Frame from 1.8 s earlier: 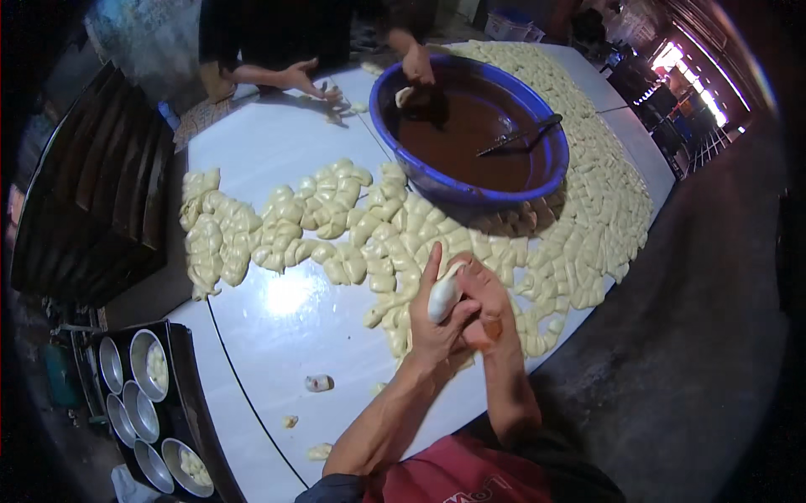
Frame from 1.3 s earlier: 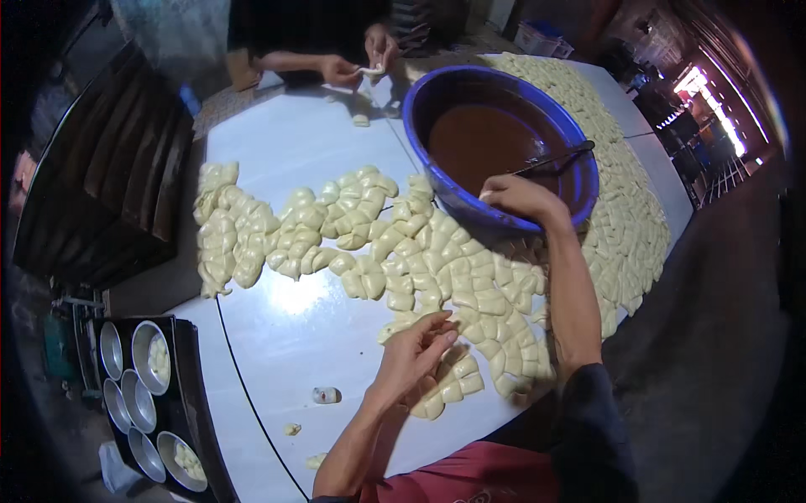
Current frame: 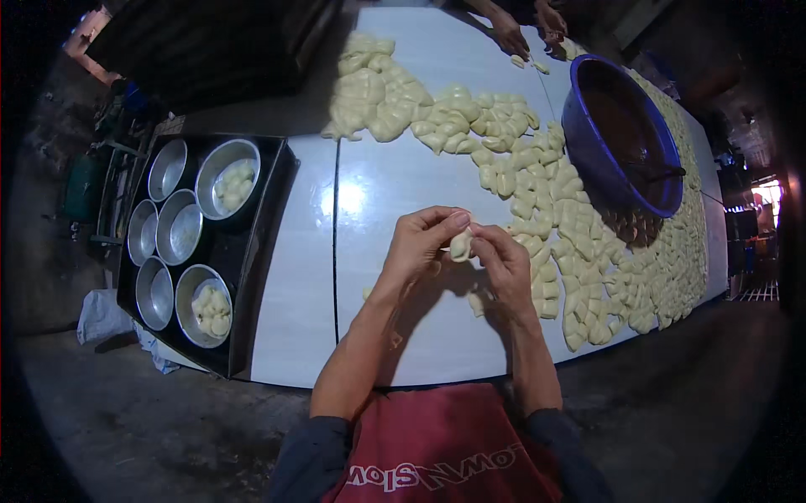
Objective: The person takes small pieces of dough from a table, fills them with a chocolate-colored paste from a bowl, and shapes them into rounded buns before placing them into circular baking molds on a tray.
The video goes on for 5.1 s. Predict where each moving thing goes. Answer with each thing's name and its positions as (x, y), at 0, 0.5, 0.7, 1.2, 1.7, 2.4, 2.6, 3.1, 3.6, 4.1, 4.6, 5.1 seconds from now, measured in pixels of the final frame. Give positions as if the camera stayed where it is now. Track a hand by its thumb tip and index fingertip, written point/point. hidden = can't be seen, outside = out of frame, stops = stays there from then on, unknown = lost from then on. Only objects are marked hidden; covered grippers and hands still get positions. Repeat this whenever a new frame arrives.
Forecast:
pale dough piece (bun): (460, 244) (448, 251) (444, 246) (434, 251) stops
pale dough piece (bun): (477, 303) (477, 303) (477, 303) (477, 303) (478, 310) (405, 306) (415, 314) (446, 304) (460, 303) (554, 261) (607, 163) (598, 176)
left hand: (464, 213)/(465, 215) (445, 243)/(455, 236) (440, 233)/(447, 232) (383, 232)/(378, 219) (468, 330)/(466, 306) (387, 312)/(388, 300) (393, 322)/(389, 310) (406, 364)/(401, 329) (445, 307)/(439, 272) (581, 279)/(561, 215) (546, 237)/(535, 209) (568, 217)/(564, 213)
right hand: (466, 249)/(466, 228) (455, 241)/(461, 232) (451, 244)/(458, 230) (488, 260)/(486, 245) (477, 314)/(479, 297) (391, 305)/(387, 301) (402, 312)/(399, 311) (453, 310)/(440, 292) (460, 294)/(461, 288) (579, 246)/(569, 238) (606, 159)/(603, 161) (609, 153)/(603, 151)

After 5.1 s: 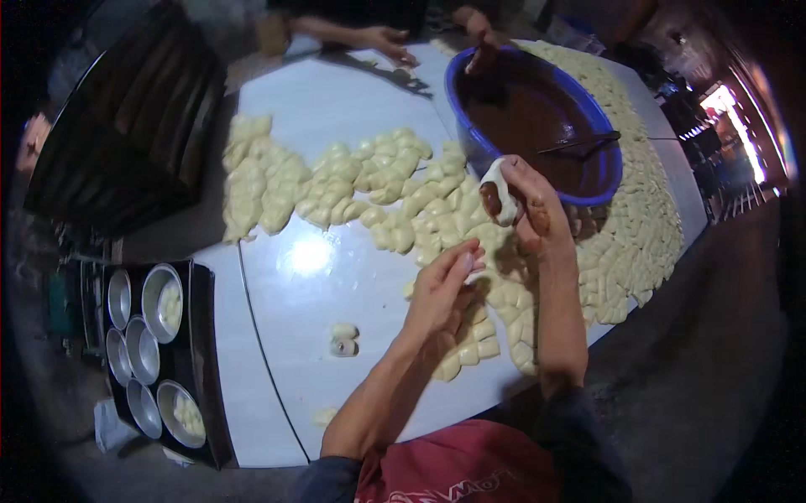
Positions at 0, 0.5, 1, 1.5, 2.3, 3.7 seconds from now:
pale dough piece (bun): (499, 194) (361, 286) (343, 314) (350, 323) (363, 339) (363, 339)
pale dough piece (bun): (325, 416) (325, 416) (325, 416) (325, 416) (327, 417) (326, 398)
left hand: (469, 257)/(472, 246) (352, 293)/(356, 279) (331, 308)/(339, 296) (347, 328)/(353, 311) (334, 418)/(324, 400) (330, 389)/(330, 382)
right hand: (503, 162)/(497, 161) (368, 310)/(364, 278) (345, 334)/(337, 315) (349, 313)/(355, 306) (364, 377)/(364, 354) (337, 392)/(337, 380)

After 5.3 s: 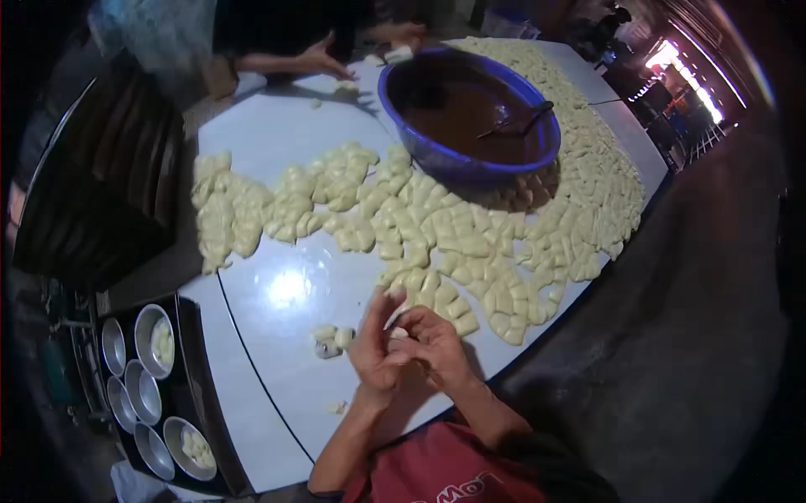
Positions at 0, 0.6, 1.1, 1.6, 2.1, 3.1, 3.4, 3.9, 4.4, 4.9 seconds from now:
pale dough piece (bun): (398, 334) (468, 158) (467, 139) (442, 154) (333, 275) (317, 311) (298, 329) (306, 339) stops
pale dough piece (bun): hidden hidden hidden hidden hidden hidden hidden hidden (411, 249) (430, 261)
left hand: (406, 344)/(373, 289) (434, 267)/(430, 252) (439, 262)/(438, 251) (412, 257)/(415, 248) (330, 279)/(334, 269) (315, 309)/(319, 292) (286, 315)/(299, 308) (303, 332)/(293, 320) (372, 242)/(376, 215) (424, 270)/(414, 256)
right hand: (394, 336)/(396, 315) (465, 157)/(467, 156) (461, 125)/(461, 128) (436, 128)/(434, 131) (347, 295)/(335, 258) (314, 300)/(318, 288) (300, 325)/(296, 309) (358, 242)/(357, 226) (420, 246)/(410, 238) (428, 263)/(426, 246)

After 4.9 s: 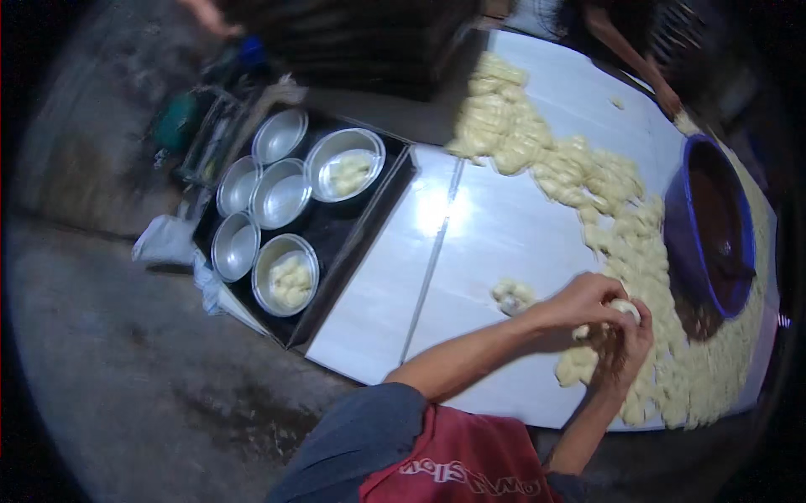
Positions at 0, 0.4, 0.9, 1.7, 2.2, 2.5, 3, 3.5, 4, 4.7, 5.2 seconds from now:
pale dough piece (bun): (623, 311) (631, 316) (703, 257) (701, 245) (580, 263) (551, 256) (540, 273) (530, 277) (513, 273) stops
pale dough piece: hidden hidden hidden hidden hidden hidden hidden hidden hidden (631, 300) (594, 306)
left hand: (619, 315)/(615, 296) (639, 321)/(634, 271) (619, 333)/(621, 307) (608, 315)/(609, 300) (564, 256)/(567, 249) (550, 251)/(549, 242) (540, 269)/(545, 259) (528, 265)/(531, 265) (506, 265)/(503, 259) (575, 241)/(582, 223) (585, 305)/(584, 289)
right hand: (622, 311)/(626, 296) (630, 321)/(635, 305) (709, 257)/(710, 246) (708, 222)/(702, 225) (577, 278)/(584, 252) (551, 266)/(551, 254) (534, 290)/(547, 266) (533, 263)/(542, 261) (542, 257)/(547, 244) (647, 299)/(641, 284) (598, 306)/(602, 300)

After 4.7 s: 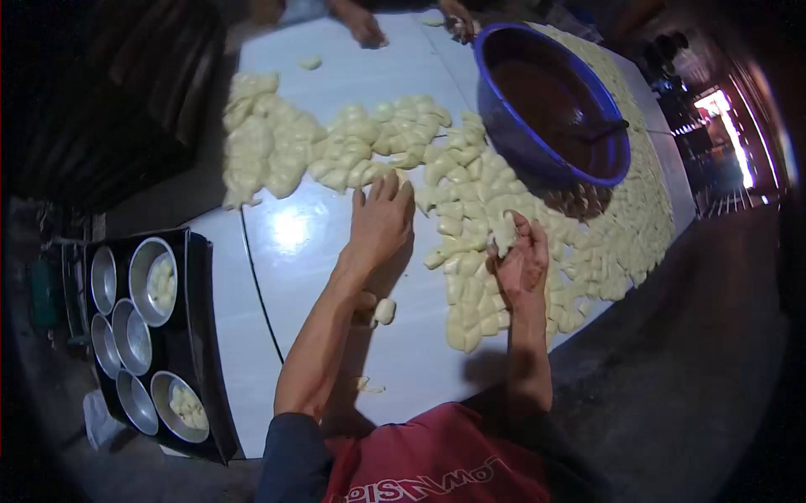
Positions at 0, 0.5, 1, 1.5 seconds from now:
pale dough piece: (504, 234) (461, 268) (472, 299) (382, 367)
left hand: (413, 208)/(412, 185) (447, 276)/(441, 257) (379, 358)/(379, 332) (371, 375)/(352, 342)
right hand: (522, 225)/(508, 212) (466, 265)/(468, 255) (475, 298)/(468, 279) (380, 380)/(374, 356)

